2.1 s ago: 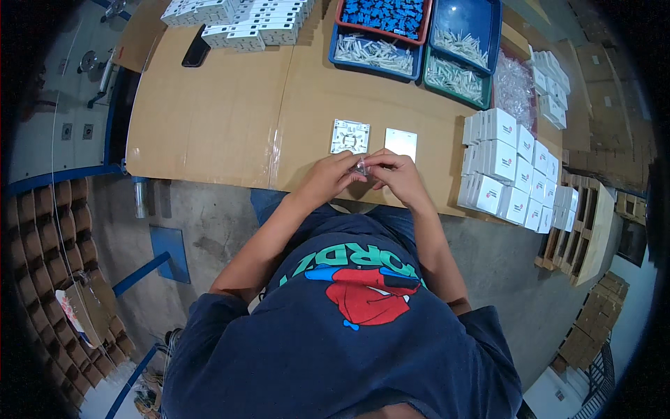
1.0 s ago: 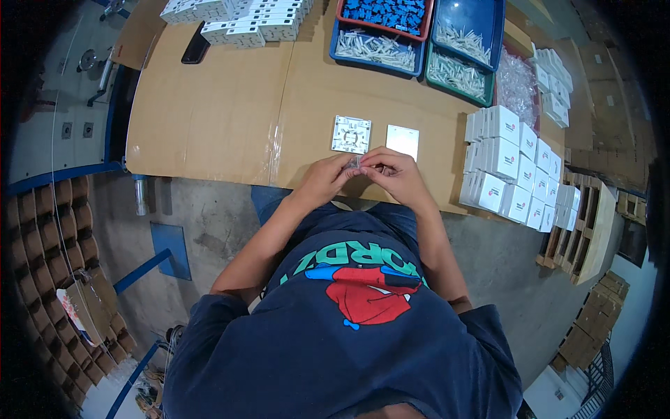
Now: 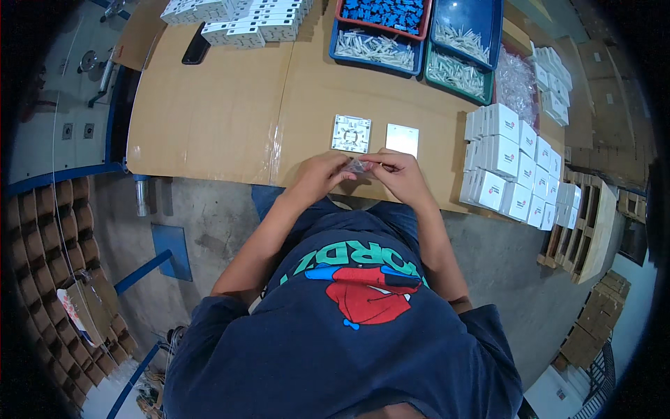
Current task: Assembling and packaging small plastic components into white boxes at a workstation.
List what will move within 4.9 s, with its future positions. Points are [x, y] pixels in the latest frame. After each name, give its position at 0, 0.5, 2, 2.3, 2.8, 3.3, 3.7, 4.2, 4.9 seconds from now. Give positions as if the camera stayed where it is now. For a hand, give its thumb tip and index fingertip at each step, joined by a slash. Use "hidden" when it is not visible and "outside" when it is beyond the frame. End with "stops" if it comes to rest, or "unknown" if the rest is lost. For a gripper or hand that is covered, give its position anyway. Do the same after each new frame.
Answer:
small clear plastic bag: [356, 166] [353, 165] [323, 128] [325, 131] [326, 131] [327, 127] [331, 129] [330, 129] [325, 129]
white plastic pin: hidden hidden hidden hidden [409, 59] [401, 116] [352, 120] hidden hidden
left hand: [352, 176]/[347, 163] [359, 173]/[360, 165] [333, 132]/[321, 118] [334, 136]/[324, 122] [338, 136]/[326, 122] [339, 134]/[328, 119] [340, 135]/[331, 119] [337, 135]/[330, 117] [335, 136]/[323, 121]
right hand: [370, 168]/[361, 159] [369, 170]/[359, 163] [376, 53]/[376, 50] [381, 54]/[384, 54] [398, 57]/[400, 56] [399, 116]/[397, 113] [344, 123]/[345, 120] [339, 124]/[338, 124] [418, 95]/[420, 90]

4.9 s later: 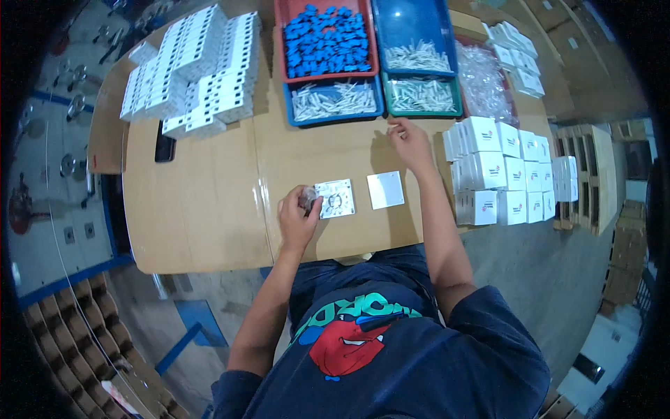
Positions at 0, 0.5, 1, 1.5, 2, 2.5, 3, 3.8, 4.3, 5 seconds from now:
white plastic pin: hidden hidden [423, 104] [395, 140] [317, 189] [309, 200] hidden hidden hidden hidden
right hand: [388, 131]/[388, 125] [400, 105]/[400, 106] [421, 100]/[419, 100] [396, 143]/[394, 138] [324, 188]/[323, 184] [323, 196]/[317, 192] [324, 204]/[311, 197] [402, 91]/[399, 84] [413, 55]/[412, 48] [428, 51]/[431, 48]

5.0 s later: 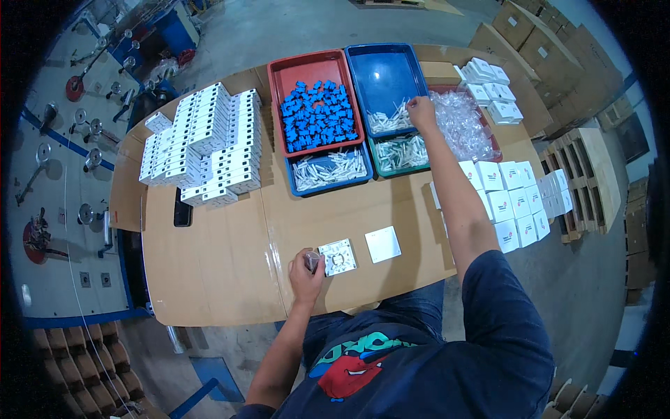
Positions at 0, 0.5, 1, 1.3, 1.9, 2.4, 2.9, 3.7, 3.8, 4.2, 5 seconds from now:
small clear plastic bag: [312, 260] [315, 257] [316, 258] [316, 257] [315, 257] [314, 258] [315, 258] [311, 255] [309, 251] [328, 244] [334, 245]
white plastic pin: [408, 103] [370, 192] [325, 249] hidden hidden hidden hidden hidden hidden hidden hidden
white plastic pin: hidden hidden hidden hidden hidden [309, 170] [330, 168] [309, 257] hidden hidden hidden
left hand: [321, 259]/[310, 251] [326, 256]/[314, 247] [326, 260]/[314, 247] [326, 258]/[314, 247] [327, 257]/[314, 250] [327, 257]/[314, 250] [327, 257]/[313, 250] [321, 253]/[310, 246] [320, 250]/[311, 241] [326, 255]/[326, 237] [333, 260]/[327, 242]
right hand: [406, 106]/[408, 102] [363, 193]/[362, 191] [322, 253]/[322, 250] [324, 249]/[323, 247] [320, 181]/[315, 175] [313, 174]/[309, 168] [322, 173]/[321, 169] [320, 251]/[316, 242] [325, 250]/[321, 240] [345, 249]/[338, 242] [344, 251]/[338, 246]

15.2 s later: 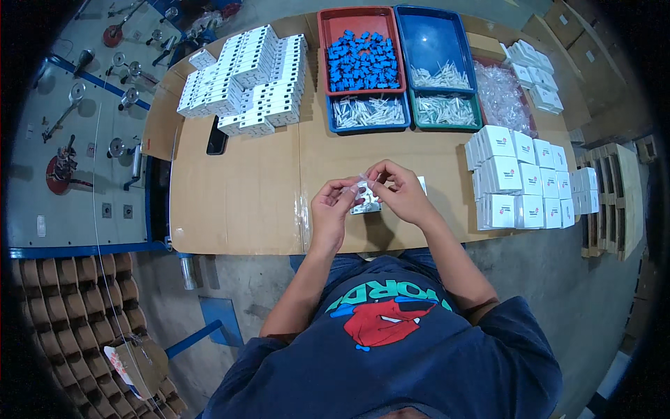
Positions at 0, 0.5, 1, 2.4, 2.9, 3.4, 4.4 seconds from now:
small clear plastic bag: [360, 189] [356, 190] [353, 193] [334, 205] [335, 203] [337, 206] [346, 205]
white plastic pin: hidden hidden hidden hidden [456, 102] [434, 133] [354, 199]
left hand: [352, 187]/[352, 182] [347, 189]/[349, 184] [348, 189]/[350, 185] [341, 207]/[332, 194] [342, 205]/[333, 192] [347, 206]/[336, 192] [353, 210]/[341, 196]
right hand: [368, 184]/[370, 181] [365, 190]/[364, 187] [361, 199]/[362, 196] [439, 111]/[445, 113] [449, 101]/[451, 103] [431, 135]/[432, 127] [352, 200]/[353, 198]

